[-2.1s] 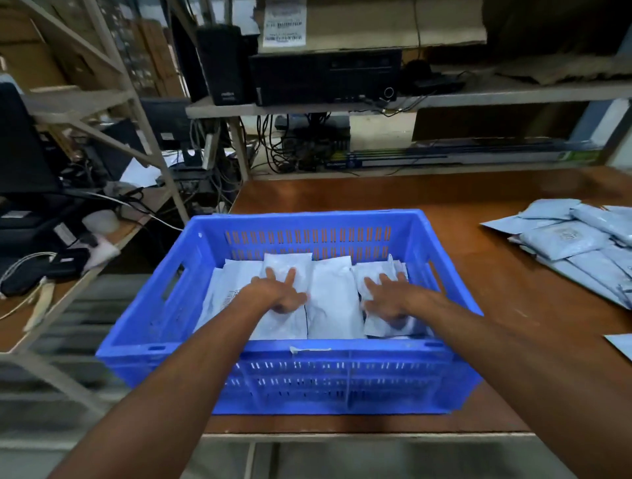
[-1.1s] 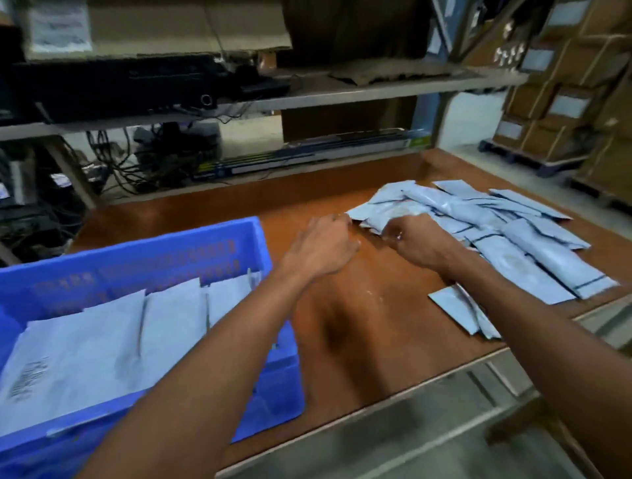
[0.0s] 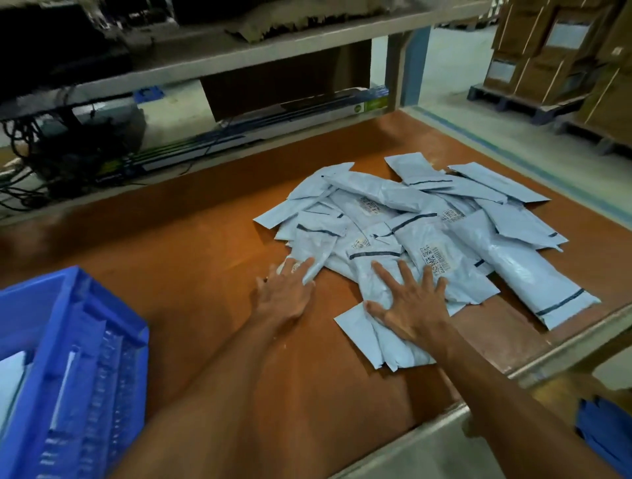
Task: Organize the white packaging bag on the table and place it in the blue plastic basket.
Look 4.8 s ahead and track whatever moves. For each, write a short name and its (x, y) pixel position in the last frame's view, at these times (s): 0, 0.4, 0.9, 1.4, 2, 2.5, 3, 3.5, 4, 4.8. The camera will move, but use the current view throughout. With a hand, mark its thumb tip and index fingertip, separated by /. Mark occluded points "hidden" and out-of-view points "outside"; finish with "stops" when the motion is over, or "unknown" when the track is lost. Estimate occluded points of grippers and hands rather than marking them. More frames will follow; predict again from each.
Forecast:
white packaging bag with black stripe: (312, 247) (227, 358) (216, 363) (185, 352) outside outside outside stops
white packaging bag with black stripe: (393, 304) (312, 368) (300, 386) (271, 356) outside (20, 433) (10, 435) stops
white packaging bag with QR label: (357, 333) (357, 333) (357, 333) (357, 333) (357, 333) (357, 333) (357, 333) (313, 387) (231, 405) (213, 373)
white packaging bag with stripe and QR label: (439, 259) (439, 259) (439, 259) (439, 259) (439, 259) (439, 259) (397, 277) (359, 293) (374, 332) (346, 334)
left hand: (316, 277)/(312, 254) (257, 374)/(230, 346) (247, 377)/(239, 338) (201, 376)/(206, 349) outside outside (8, 332)/(10, 289) (364, 398)/(349, 342) (261, 416)/(246, 378) (237, 374)/(228, 342)
right hand: (365, 299)/(378, 259) (294, 360)/(296, 318) (277, 389)/(277, 341) (268, 337)/(259, 305) outside outside/(34, 375) (41, 289)/(51, 265) (346, 310)/(349, 273) (343, 345)/(342, 315) (331, 348)/(327, 314)

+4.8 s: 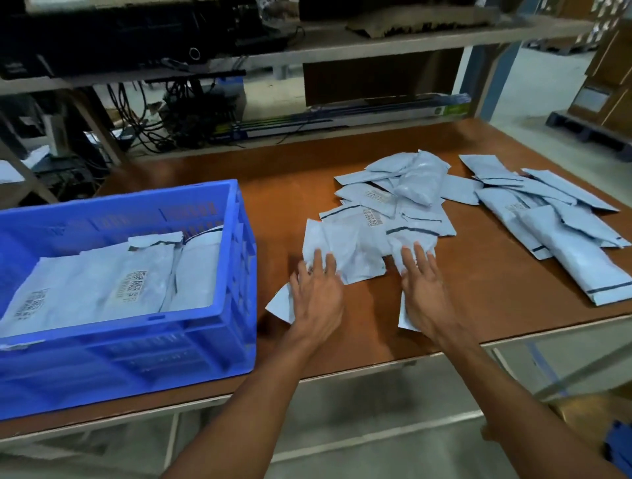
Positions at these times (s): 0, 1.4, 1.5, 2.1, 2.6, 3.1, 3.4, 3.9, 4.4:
white packaging bag with QR label: (311, 277) (28, 301) (28, 300) (22, 302) stops
white packaging bag with stripe and QR label: (417, 272) (93, 290) (91, 290) (80, 283) stops
white packaging bag with stripe and QR label: (355, 242) (355, 242) (355, 242) (355, 242) (349, 240) (326, 287) (326, 289) (320, 294) (226, 253)
white packaging bag with QR label: (372, 219) hidden hidden hidden (378, 221) (379, 267) (374, 272) (372, 267) (175, 184)
left hand: (335, 275)/(329, 255) (41, 301)/(45, 273) (41, 299)/(45, 271) (297, 218)/(292, 205) (370, 251)/(361, 232) (340, 290)/(327, 268) (350, 279)/(333, 258) (329, 281)/(326, 271) (112, 176)/(119, 159)
right hand: (408, 273)/(407, 250) (47, 310)/(74, 266) (43, 311)/(74, 267) (325, 195)/(322, 195) (374, 247)/(378, 229) (376, 286)/(380, 271) (356, 284)/(358, 258) (365, 274)/(360, 253) (169, 192)/(164, 167)

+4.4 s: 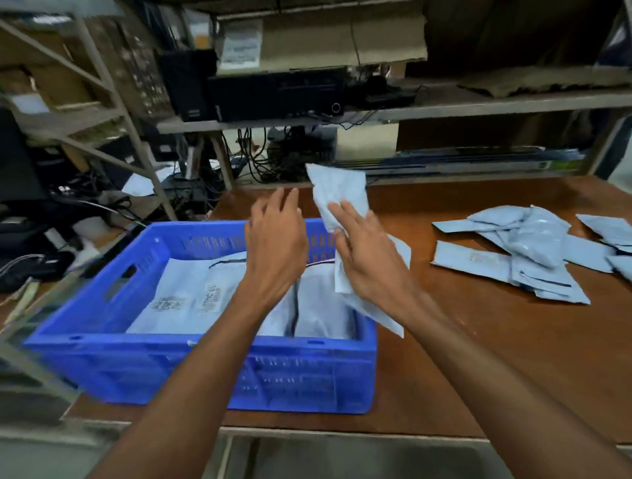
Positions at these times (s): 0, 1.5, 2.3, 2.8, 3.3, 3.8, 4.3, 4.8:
white packaging bag with stripe and QR label: (385, 291) (403, 356) (276, 224) (268, 300) stops
white packaging bag with QR label: (344, 222) (488, 347) (347, 210) (321, 297) stops
white packaging bag with stripe and QR label: (476, 262) (476, 262) (476, 262) (476, 262) (475, 261) (475, 260) (453, 281) (447, 315)
glossy white packaging bag: (539, 237) (539, 237) (539, 237) (539, 237) (539, 237) (542, 234) (543, 256) (521, 318)
left hand: (294, 210)/(291, 195) (438, 345)/(411, 316) (294, 205)/(293, 190) (290, 296)/(285, 273) (364, 231)/(360, 210) (494, 274)/(493, 250) (477, 290)/(466, 269) (478, 323)/(466, 290)
right hand: (338, 229)/(332, 206) (467, 350)/(468, 320) (337, 210)/(331, 185) (294, 308)/(311, 277) (399, 223)/(396, 222) (542, 248)/(550, 233) (537, 280)/(534, 276) (513, 319)/(516, 289)

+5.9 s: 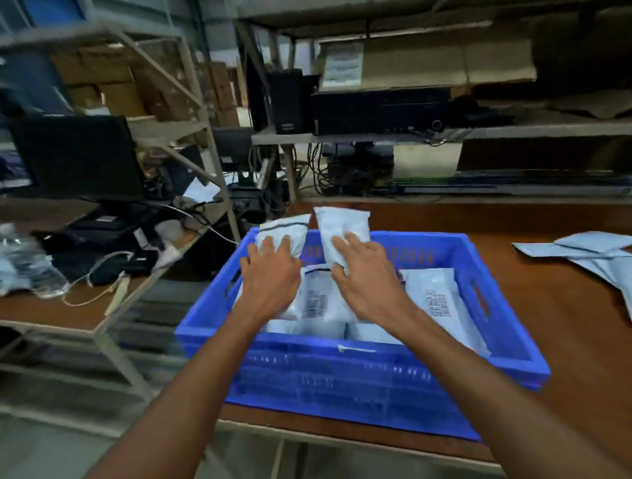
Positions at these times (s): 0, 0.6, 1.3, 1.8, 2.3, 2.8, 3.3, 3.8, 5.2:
white packaging bag with stripe and QR label: (276, 262) (278, 300) (259, 304) stops
glossy white packaging bag: (344, 257) (321, 300) stops
plain white packaging bag: (594, 241) (594, 241) (594, 241) (600, 241) (571, 248) (531, 294) (525, 311) (539, 287) (378, 307)
white packaging bag with stripe and QR label: outside outside outside outside outside outside outside outside (440, 307)
plain white packaging bag: (548, 250) (548, 250) (548, 250) (550, 250) (530, 262) (507, 331) (548, 367) stops
left hand: (292, 263)/(284, 240) (285, 306)/(275, 285) (583, 281)/(572, 257) outside/(617, 239) (606, 262)/(592, 247) (589, 329)/(558, 303) (588, 313)/(541, 289) (581, 296)/(561, 266) (539, 270)/(522, 246)
right hand: (334, 264)/(335, 238) (301, 317)/(311, 291) (608, 285)/(600, 284) outside (627, 280)/outside (620, 327)/(618, 299) outside/(631, 337) outside (566, 246)/(554, 236)

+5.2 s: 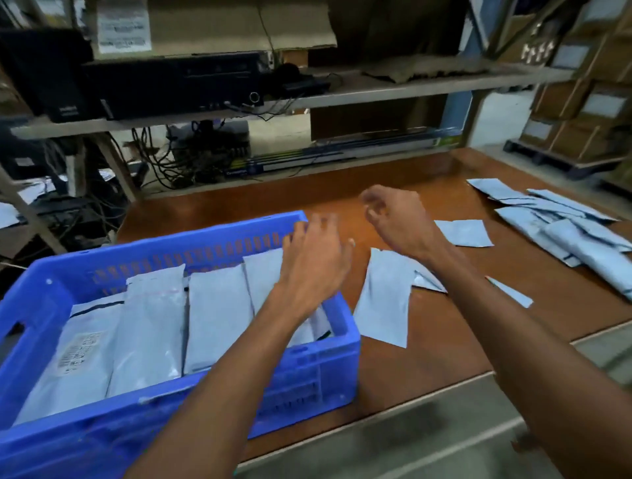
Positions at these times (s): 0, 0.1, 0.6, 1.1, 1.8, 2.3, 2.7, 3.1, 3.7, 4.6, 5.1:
plain white packaging bag: (385, 298) (385, 298) (383, 302) (394, 318) (134, 256) (78, 341) (78, 353) stops
white packaging bag with QR label: (478, 295) (478, 295) (468, 278) (464, 294) (258, 223) (217, 304) (224, 309) stops
white packaging bag with black stripe: (423, 272) (423, 272) (423, 272) (423, 272) (423, 272) (423, 272) (423, 272) (423, 272) (423, 269) (398, 293) (399, 305)
plain white packaging bag: (459, 233) (459, 233) (459, 233) (459, 233) (459, 233) (459, 233) (459, 233) (459, 233) (446, 230) (458, 274) (453, 282)
left hand: (349, 238)/(335, 216) (411, 253)/(401, 233) (416, 293)/(396, 273) (415, 303)/(403, 283) (148, 222)/(152, 187) (106, 329)/(116, 310) (124, 284)/(109, 267) (398, 251)/(386, 236) (458, 264)/(423, 253) (425, 282)/(404, 260) (410, 297)/(406, 273)
right hand: (368, 209)/(360, 201) (417, 235)/(408, 235) (461, 294)/(456, 276) (454, 296)/(445, 278) (246, 226)/(240, 192) (181, 309)/(196, 279) (190, 283)/(201, 267) (421, 243)/(411, 235) (459, 251)/(455, 237) (452, 277)/(444, 257) (446, 294)/(434, 275)

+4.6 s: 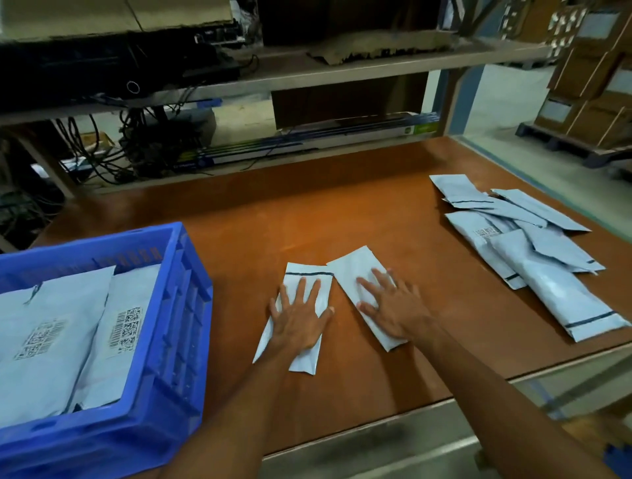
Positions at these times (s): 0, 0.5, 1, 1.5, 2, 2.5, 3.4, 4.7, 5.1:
white packaging bag with black stripe: (298, 316) (294, 331) outside outside outside outside hidden hidden hidden
plain white packaging bag: (370, 296) (364, 305) (148, 188) outside (18, 350) (4, 329) stops
white packaging bag: (459, 191) (459, 191) (459, 191) (459, 191) (459, 191) (459, 191) (460, 190) (278, 277) (274, 293)
white packaging bag with stripe and QR label: (484, 242) (484, 242) hidden hidden hidden hidden (493, 250) (354, 296) (348, 299)
long white packaging bag with black stripe: (553, 281) (553, 281) hidden hidden hidden hidden (550, 286) (429, 314) (437, 313)
white packaging bag: (513, 211) (513, 211) (513, 211) (513, 211) (513, 211) (513, 211) (513, 211) (330, 247) (324, 251)
white packaging bag: (558, 246) (558, 246) hidden hidden hidden hidden (588, 241) (424, 245) (428, 251)
left hand: (332, 303)/(316, 276) (314, 321)/(313, 292) outside outside outside (104, 266)/(118, 236) (516, 214)/(500, 187) (312, 310)/(306, 312) (299, 306)/(289, 287)
right hand: (359, 300)/(360, 275) (353, 319)/(346, 295) (93, 214)/(98, 176) outside outside (149, 245)/(150, 238) (507, 242)/(529, 210) (394, 275)/(405, 261) (341, 323)/(334, 296)

